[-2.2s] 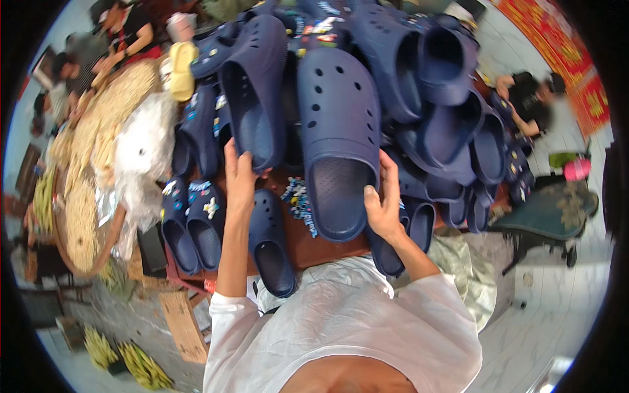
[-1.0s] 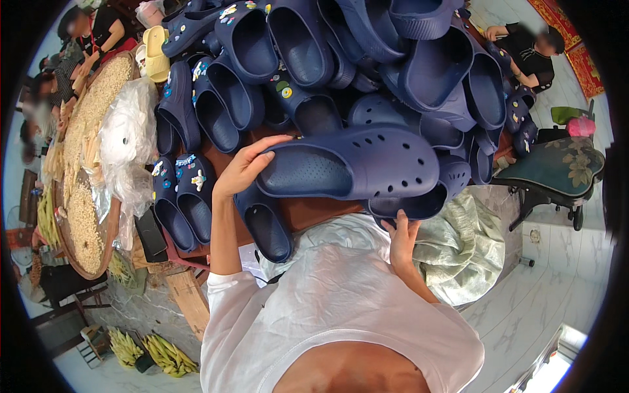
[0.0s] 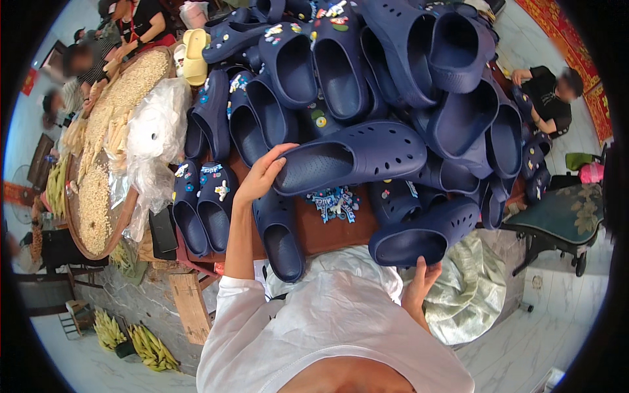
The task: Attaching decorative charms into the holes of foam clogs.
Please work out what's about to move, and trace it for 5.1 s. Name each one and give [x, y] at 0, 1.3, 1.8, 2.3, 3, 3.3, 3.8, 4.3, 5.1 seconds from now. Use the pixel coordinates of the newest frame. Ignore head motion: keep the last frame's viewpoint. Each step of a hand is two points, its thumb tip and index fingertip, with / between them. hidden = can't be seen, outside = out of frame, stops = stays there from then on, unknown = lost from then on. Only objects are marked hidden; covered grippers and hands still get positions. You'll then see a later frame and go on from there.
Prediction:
plain navy foam clog: [351, 157] [273, 78] [278, 78] [269, 79] [261, 75] [271, 70] [308, 56] [322, 113] [322, 113]
navy foam clog with charms: [339, 64] [339, 64] [339, 64] [340, 61] [335, 50] [345, 45] [400, 118] [373, 179] [308, 217]
white cartoon character charm: [336, 11] [336, 11] [336, 11] hidden hidden hidden hidden [364, 115] [304, 166]
round yellow charm: hidden hidden hidden hidden hidden hidden hidden [363, 138] [289, 194]
left hand: [284, 160]/[296, 147] [244, 130]/[244, 115] [248, 129]/[245, 114] [246, 132]/[244, 118] [248, 130]/[246, 117] [256, 122]/[249, 109] [305, 97]/[283, 83] [285, 133]/[277, 112] [250, 226]/[255, 199]
right hand: [421, 258]/[435, 253] [363, 123]/[372, 98] [351, 102]/[369, 92] [365, 87]/[374, 81] [354, 79]/[351, 83] [368, 85]/[362, 87] [422, 179]/[408, 169] [400, 229]/[400, 214] [344, 252]/[347, 239]

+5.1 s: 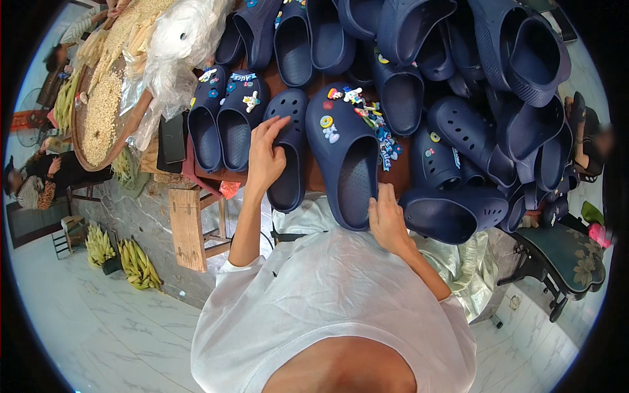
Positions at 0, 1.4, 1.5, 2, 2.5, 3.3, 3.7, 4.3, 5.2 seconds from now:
left hand: [273, 147]/[288, 118] [355, 108]/[346, 105] [354, 105]/[346, 104] [351, 121]/[347, 110] [330, 121]/[333, 109] [328, 119]/[332, 107] [329, 102]/[332, 83] [331, 103]/[332, 90] [341, 93]/[330, 88]
right hand: [371, 201]/[377, 187] [340, 124]/[363, 122] [344, 122]/[362, 121] [362, 116]/[364, 123] [341, 116]/[366, 109] [369, 118]/[377, 115] [351, 98]/[348, 82] [340, 104]/[344, 89] [354, 119]/[364, 98]

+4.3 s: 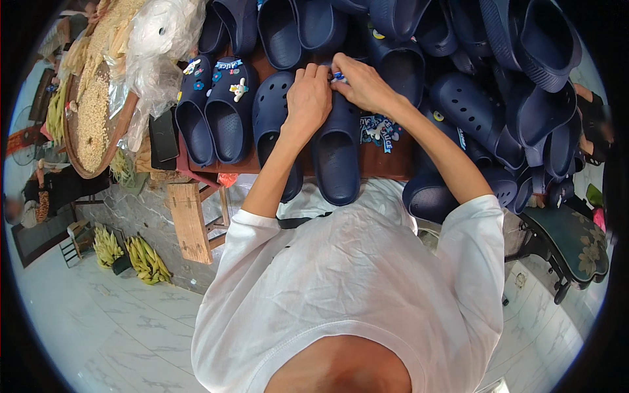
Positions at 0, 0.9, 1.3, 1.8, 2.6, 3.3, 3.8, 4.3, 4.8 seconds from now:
round yellow charm: hidden hidden hidden hidden hidden hidden [316, 109] [341, 87] [370, 83]
left hand: [325, 85]/[325, 71] [335, 74]/[323, 69] [336, 76]/[322, 72] [337, 74]/[324, 72] [349, 81]/[344, 73] [316, 107]/[312, 98] [321, 112]/[313, 104] [347, 90]/[336, 82] [309, 111]/[306, 94]
right hand: [335, 86]/[338, 69] [351, 101]/[361, 78] [390, 108]/[394, 89] [392, 120]/[393, 95] [386, 87]/[387, 83] [324, 92]/[318, 84] [350, 97]/[342, 83] [355, 102]/[350, 81] [372, 92]/[373, 79]

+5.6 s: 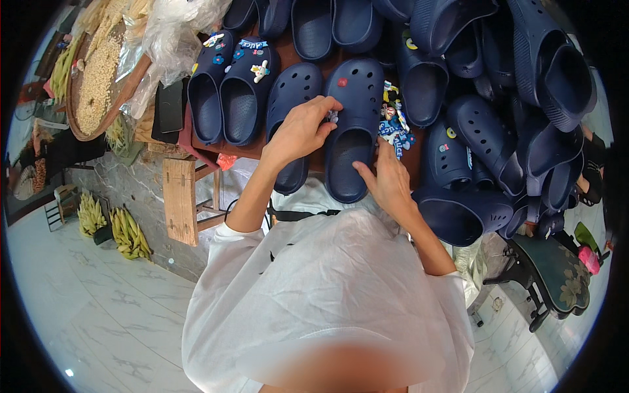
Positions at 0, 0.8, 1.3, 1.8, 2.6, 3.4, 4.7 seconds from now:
navy foam clog with charms: [353, 130] [350, 132] [351, 134] [352, 132] [346, 127] [325, 117] outside
left hand: [332, 125]/[338, 107] [347, 123]/[334, 111] [349, 119]/[335, 110] [333, 118]/[331, 111] [405, 111]/[400, 94] [294, 133]/[297, 92] outside
right hand: [360, 164]/[378, 142] [363, 157]/[370, 144] [361, 158]/[371, 145] [361, 158]/[373, 143] [362, 158]/[371, 139] [340, 159]/[355, 131] [367, 168]/[370, 154]

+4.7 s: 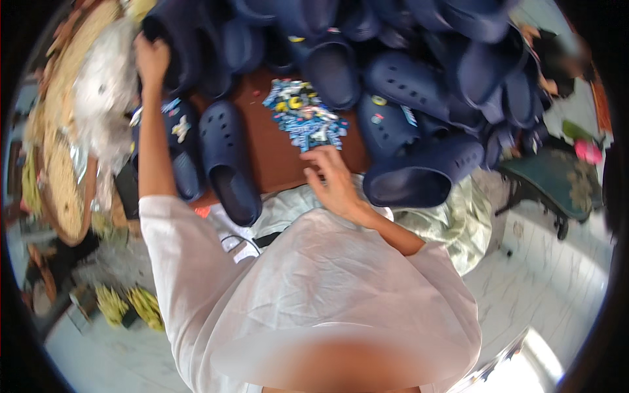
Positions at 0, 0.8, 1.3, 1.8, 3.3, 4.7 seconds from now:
plain navy foam clog: [423, 174] [424, 173] [424, 174] [432, 175] outside [218, 10]
left hand: [156, 38]/[145, 30] [164, 24]/[148, 16] [234, 107]/[231, 91] [299, 132]/[284, 102] [197, 0]/[196, 3] [237, 168]/[216, 143]
right hand: [311, 172]/[308, 157] [437, 184]/[452, 167] [452, 188]/[445, 174] [439, 207]/[431, 211] [325, 157]/[316, 154] [316, 137]/[319, 109]

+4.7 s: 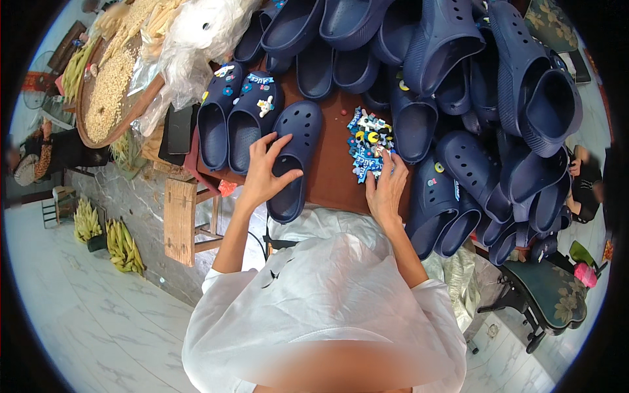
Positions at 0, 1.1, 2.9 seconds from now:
plain navy foam clog: [293, 159] [310, 162] hidden
left hand: [296, 168]/[289, 137] [320, 190]/[318, 176] unknown
right hand: [371, 173]/[386, 151] [365, 134]/[374, 115] [384, 164]/[389, 157]

